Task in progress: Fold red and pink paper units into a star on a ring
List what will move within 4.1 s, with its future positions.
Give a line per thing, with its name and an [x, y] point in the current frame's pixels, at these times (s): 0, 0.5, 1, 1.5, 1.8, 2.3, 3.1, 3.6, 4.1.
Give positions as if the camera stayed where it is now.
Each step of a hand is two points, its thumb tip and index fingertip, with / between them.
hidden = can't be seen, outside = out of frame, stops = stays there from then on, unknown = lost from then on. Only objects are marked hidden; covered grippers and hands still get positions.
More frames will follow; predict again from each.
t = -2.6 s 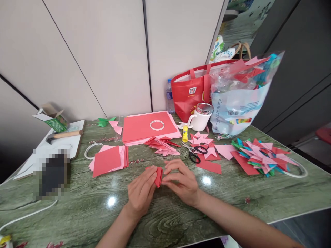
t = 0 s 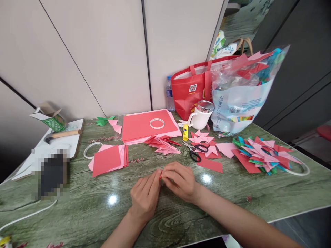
red folded paper unit: [160, 176] [162, 178] [159, 184] [158, 185] [158, 184] [156, 178] [161, 178] stops
left hand: [158, 184]/[164, 174] [160, 181]/[163, 170] [164, 178]/[159, 178] [165, 179]/[160, 181] [164, 177]/[158, 174] [155, 173]/[155, 172] [157, 179]/[162, 179] [157, 180]/[163, 180] [159, 179]/[164, 180]
right hand: [164, 177]/[161, 178] [163, 176]/[164, 174] [163, 174]/[159, 174] [163, 173]/[159, 173] [163, 173]/[159, 170] [159, 177]/[159, 173] [162, 178]/[161, 181] stops

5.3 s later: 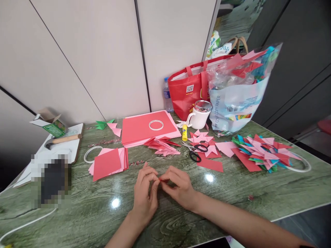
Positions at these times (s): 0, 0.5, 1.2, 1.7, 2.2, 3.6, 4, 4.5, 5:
red folded paper unit: [161, 179] [155, 187] [158, 179] [156, 181] [158, 181] [152, 176] [148, 175] [139, 170] [141, 169]
red folded paper unit: hidden hidden hidden hidden hidden [163, 138] [163, 138] [155, 158] [159, 169]
left hand: [157, 179]/[161, 182] [157, 176]/[158, 178] [157, 176]/[159, 178] [159, 181]/[162, 182] [159, 182]/[164, 182] [158, 170]/[149, 157] [155, 168]/[154, 165] [144, 162]/[143, 158] [145, 164]/[142, 156]
right hand: [162, 180]/[159, 183] [156, 183]/[161, 181] [160, 175]/[160, 175] [163, 177]/[162, 180] [164, 178]/[162, 181] [158, 175]/[157, 172] [175, 147]/[169, 150] [166, 163]/[159, 165] [162, 143]/[163, 137]

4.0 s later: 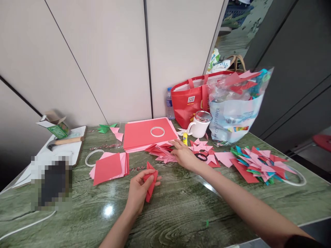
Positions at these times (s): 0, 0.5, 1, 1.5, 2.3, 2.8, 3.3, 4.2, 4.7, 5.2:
red folded paper unit: [151, 181] [142, 176] [143, 175] [145, 176] [147, 178] [148, 177] [148, 177] [149, 178] stops
red folded paper unit: [165, 145] [157, 165] [165, 187] stops
pink folded paper unit: hidden [163, 151] [163, 147] [167, 159] [160, 171] [159, 173] stops
left hand: [157, 175]/[156, 172] [147, 169]/[145, 164] [147, 170]/[145, 162] [148, 171]/[143, 160] [151, 172]/[142, 164] [150, 171]/[141, 163] [152, 172]/[143, 163] [152, 172]/[145, 166] stops
right hand: [176, 154]/[171, 157] [167, 171]/[161, 172] [163, 150]/[165, 144] [168, 156]/[169, 154] [159, 170]/[160, 165] [158, 173]/[159, 168] [158, 175]/[158, 169] [158, 175]/[159, 171] [158, 174]/[160, 171] [158, 174]/[162, 174]

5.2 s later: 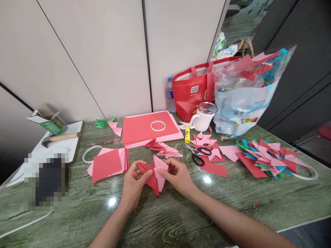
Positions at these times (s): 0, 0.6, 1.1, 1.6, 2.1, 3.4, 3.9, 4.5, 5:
red folded paper unit: [151, 176] [150, 176] [152, 177] [155, 174] [155, 172] [154, 171] stops
pink folded paper unit: [160, 172] [161, 172] [163, 171] [163, 166] [165, 168] [164, 169] stops
left hand: [152, 170]/[146, 165] [153, 170]/[146, 165] [155, 174]/[150, 166] [155, 172]/[152, 174] [152, 173]/[154, 170] [153, 173]/[150, 172] [152, 172]/[149, 170] stops
right hand: [159, 170]/[163, 171] [156, 174]/[160, 172] [156, 174]/[156, 169] [157, 171]/[157, 167] [159, 170]/[161, 166] [160, 168]/[160, 169] [160, 168]/[162, 165] [162, 167]/[165, 161] [158, 177]/[158, 169]

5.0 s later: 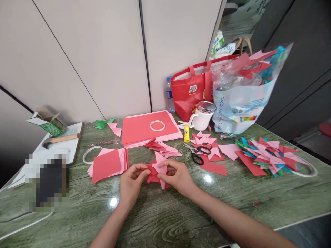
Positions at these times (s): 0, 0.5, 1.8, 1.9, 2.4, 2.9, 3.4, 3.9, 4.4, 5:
red folded paper unit: [153, 171] [153, 171] [153, 171] [153, 171] [151, 169] [151, 169] [152, 170] [152, 170] [151, 173] [151, 178]
right hand: [158, 176]/[158, 169] [160, 172]/[157, 170] [160, 166]/[160, 168] [160, 166]/[160, 168] [161, 168]/[161, 166] [160, 169]/[162, 165] [161, 169]/[160, 166] [162, 168]/[160, 166] [162, 171]/[158, 168] [157, 174]/[157, 171]

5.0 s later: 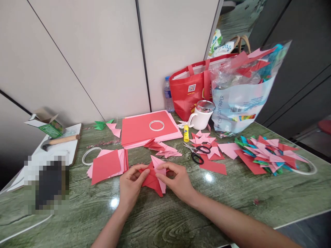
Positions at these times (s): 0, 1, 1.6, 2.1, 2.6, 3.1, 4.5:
pink folded paper unit: [160, 172] [159, 168] [160, 174] [159, 173] [161, 179] [161, 180] [163, 178]
left hand: [150, 171]/[147, 167] [149, 172]/[152, 170] [150, 170]/[147, 164] [150, 170]/[147, 167] [155, 174]/[149, 170] [155, 173]/[150, 174] [156, 172]/[154, 177]

